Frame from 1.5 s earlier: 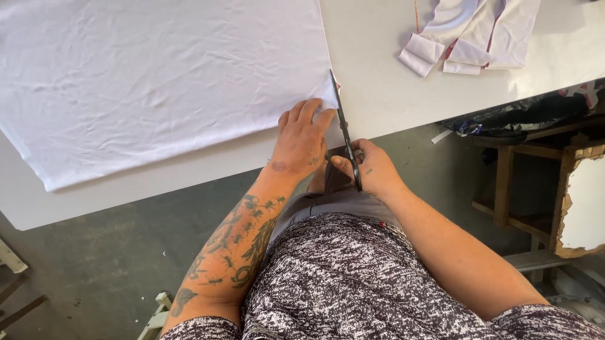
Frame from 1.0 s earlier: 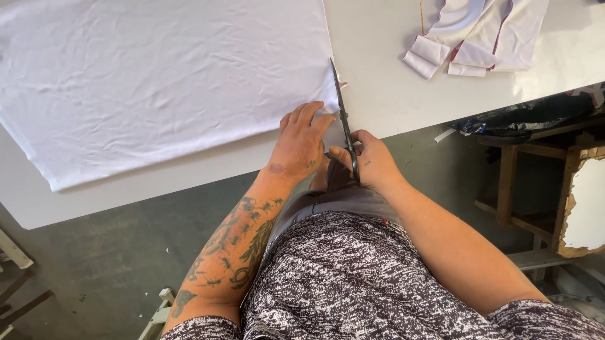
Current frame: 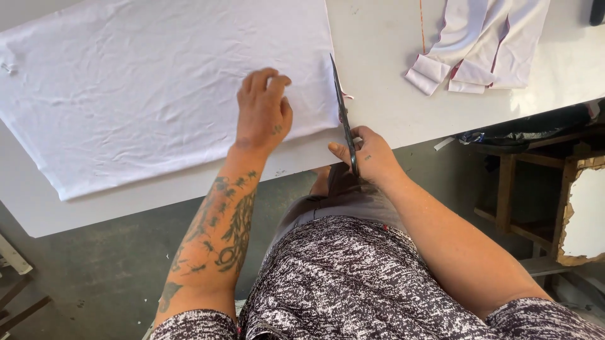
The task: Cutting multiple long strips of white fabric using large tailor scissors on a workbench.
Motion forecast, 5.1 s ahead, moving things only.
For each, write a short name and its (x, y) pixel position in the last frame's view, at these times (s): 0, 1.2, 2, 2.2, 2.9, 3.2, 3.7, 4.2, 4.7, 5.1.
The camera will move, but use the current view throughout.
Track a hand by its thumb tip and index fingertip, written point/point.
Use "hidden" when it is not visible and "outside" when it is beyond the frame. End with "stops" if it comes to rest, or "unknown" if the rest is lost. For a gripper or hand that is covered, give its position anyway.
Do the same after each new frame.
large black tailor scissors: (344, 115) (336, 83) (331, 56) (332, 59) (327, 39) (322, 16) (318, 10) (318, 1) outside outside
left hand: (283, 104)/(287, 85) (291, 92)/(283, 75) (290, 92)/(283, 75) stops
right hand: (327, 143)/(347, 142) (318, 111)/(338, 113) (310, 82)/(333, 88) (313, 88)/(333, 94) (306, 69)/(329, 77) (298, 43)/(325, 56) (295, 36)/(322, 50) (295, 27)/(321, 43) (291, 7)/(317, 26) outside/(313, 15)

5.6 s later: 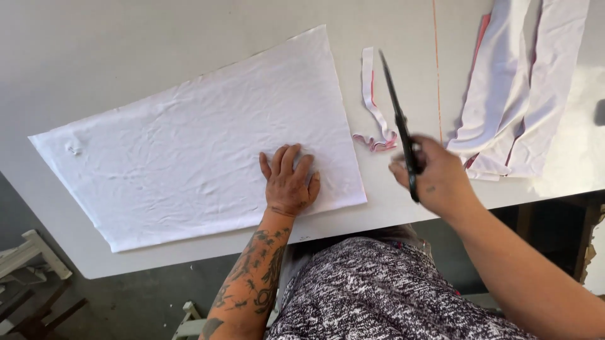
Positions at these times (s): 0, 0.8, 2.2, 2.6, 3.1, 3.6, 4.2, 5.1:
large black tailor scissors: (401, 123) hidden (347, 234) (346, 231) (346, 229) (346, 223) (345, 219) (335, 199)
thin white and pink fabric scrap: (372, 106) (595, 247) hidden hidden hidden hidden hidden hidden
left hand: (315, 173)/(309, 159) (317, 177)/(312, 162) (328, 226)/(333, 204) (326, 226)/(332, 204) (326, 225)/(333, 204) (327, 228)/(335, 206) (326, 228)/(334, 206) (323, 229)/(328, 217)
right hand: (383, 166)/(405, 143) (593, 246)/outside (336, 263)/(349, 245) (335, 262)/(348, 244) (336, 258)/(349, 243) (335, 251)/(349, 238) (333, 248)/(346, 237) (319, 226)/(336, 215)

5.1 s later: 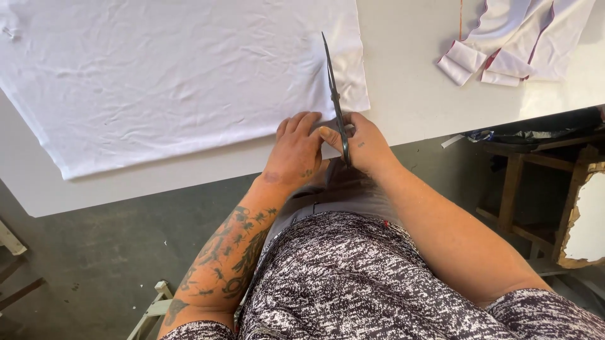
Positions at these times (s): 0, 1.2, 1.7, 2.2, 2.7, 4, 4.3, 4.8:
large black tailor scissors: (336, 99) (328, 57) (325, 41) (324, 30) (320, 10) outside outside outside
long white fabric strip: hidden hidden hidden hidden (344, 23) (344, 23) (344, 23) (387, 13)
left hand: (318, 145)/(324, 133) (316, 149)/(326, 137) (288, 104)/(291, 86) (263, 71)/(254, 53) stops
right hand: (316, 126)/(334, 126) (306, 83)/(331, 93) (302, 67)/(328, 79) (301, 55)/(326, 68) (298, 38)/(324, 53) (292, 14)/(320, 32) outside/(316, 10) (355, 9)/(368, 8)

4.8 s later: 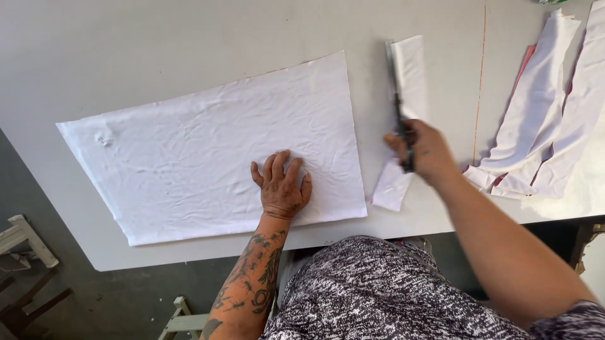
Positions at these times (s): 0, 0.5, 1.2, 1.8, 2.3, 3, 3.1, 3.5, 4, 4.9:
large black tailor scissors: (399, 106) (386, 218) (351, 252) (344, 247) (344, 246) (344, 245) (345, 246) (342, 231) (342, 228) (339, 218)
long white fabric strip: (408, 113) (438, 146) stops
left hand: (306, 175)/(299, 162) (304, 171)/(298, 157) (327, 232)/(329, 211) (324, 232)/(332, 215) (324, 233)/(332, 216) (324, 233)/(332, 215) (324, 232)/(333, 216) (326, 234)/(334, 211) (325, 236)/(333, 214) (320, 235)/(328, 226)
right hand: (385, 137)/(395, 129) (378, 255)/(383, 233) (339, 282)/(352, 261) (332, 275)/(343, 258) (332, 274)/(343, 258) (333, 273)/(344, 259) (334, 271)/(344, 261) (330, 259)/(344, 245) (330, 254)/(343, 243) (325, 246)/(341, 233)

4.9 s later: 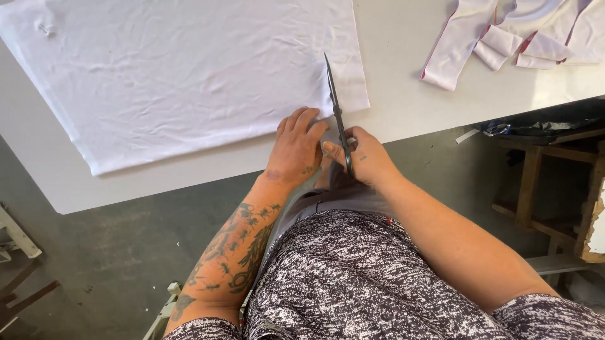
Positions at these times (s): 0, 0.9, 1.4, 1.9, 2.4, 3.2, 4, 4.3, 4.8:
large black tailor scissors: (337, 113) (332, 87) (328, 67) (323, 47) (322, 32) (315, 9) (318, 14) outside outside
left hand: (316, 142)/(325, 130) (316, 150)/(322, 139) (314, 149)/(322, 139) (263, 88)/(260, 67) (243, 65)/(231, 48) (242, 69)/(231, 50) stops
right hand: (322, 142)/(341, 139) (316, 114)/(333, 117) (311, 94)/(331, 99) (301, 75)/(326, 84) (298, 58)/(324, 71) (294, 39)/(318, 53) (302, 41)/(322, 55) (290, 21)/(319, 41) (292, 19)/(319, 37)

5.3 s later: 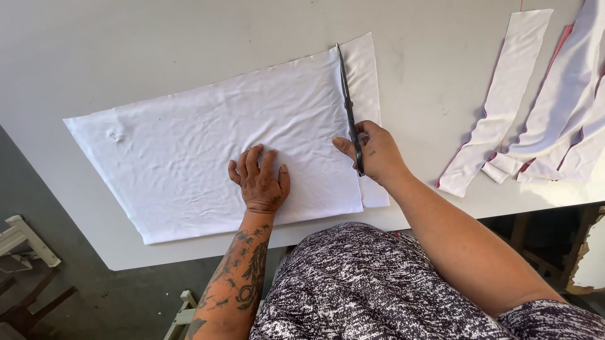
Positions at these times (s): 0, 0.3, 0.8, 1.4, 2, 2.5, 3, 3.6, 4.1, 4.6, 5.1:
large black tailor scissors: (349, 108) (369, 108) (402, 197) (555, 255) (519, 240) (455, 246) (407, 252) (343, 250) (342, 243) stops
long white fabric strip: (502, 102) (502, 102) (502, 102) (502, 102) (502, 102) (497, 165) (467, 251) stops
long white fabric strip: (367, 113) (384, 109) (451, 143) stops
white fabric strip with folded end: (551, 155) (551, 155) (551, 155) (551, 155) (575, 178) (573, 193) (573, 193) hidden hidden hidden hidden
left hand: (281, 167)/(273, 154) (284, 166)/(275, 154) (283, 165)/(273, 152) (288, 263)/(287, 255) (241, 272)/(240, 271) (257, 273)/(258, 268) (277, 268)/(275, 257) (322, 233)/(325, 212) (323, 234)/(331, 216) stops
right hand: (332, 137)/(349, 136) (357, 141)/(367, 134) (390, 229)/(398, 210) (545, 255)/(534, 266) (506, 244)/(504, 252) (445, 253)/(442, 256) (389, 272)/(399, 258) (334, 279)/(342, 260) (332, 271)/(341, 257) stops

